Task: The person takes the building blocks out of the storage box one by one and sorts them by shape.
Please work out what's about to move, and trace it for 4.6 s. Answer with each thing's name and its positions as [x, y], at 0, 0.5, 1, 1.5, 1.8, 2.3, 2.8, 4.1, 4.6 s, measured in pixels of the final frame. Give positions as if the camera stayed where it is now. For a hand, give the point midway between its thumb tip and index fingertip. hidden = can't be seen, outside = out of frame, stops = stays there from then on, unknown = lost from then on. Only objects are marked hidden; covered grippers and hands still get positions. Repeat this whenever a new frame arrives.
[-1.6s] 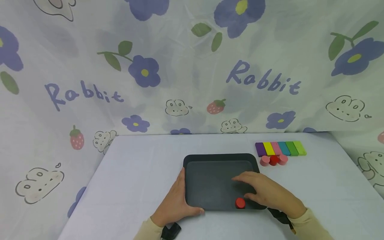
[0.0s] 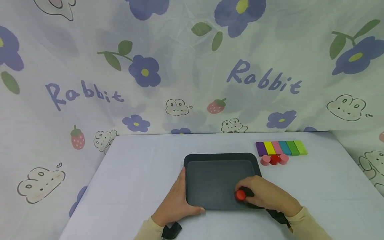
red cylinder block: [241, 195] [244, 184] [250, 172] [258, 163] [264, 159] [273, 156] [283, 153] [294, 155] hidden
right hand: [234, 200] [237, 188] [243, 176] [252, 165] [259, 162] [267, 157] [277, 154] [290, 158] unknown

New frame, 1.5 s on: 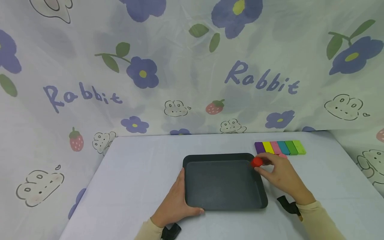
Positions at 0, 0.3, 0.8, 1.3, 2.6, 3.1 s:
red cylinder block: [257, 163] [263, 159] [272, 156] [281, 153] [293, 155] hidden
right hand: [251, 165] [257, 162] [265, 157] [275, 154] [289, 158] unknown

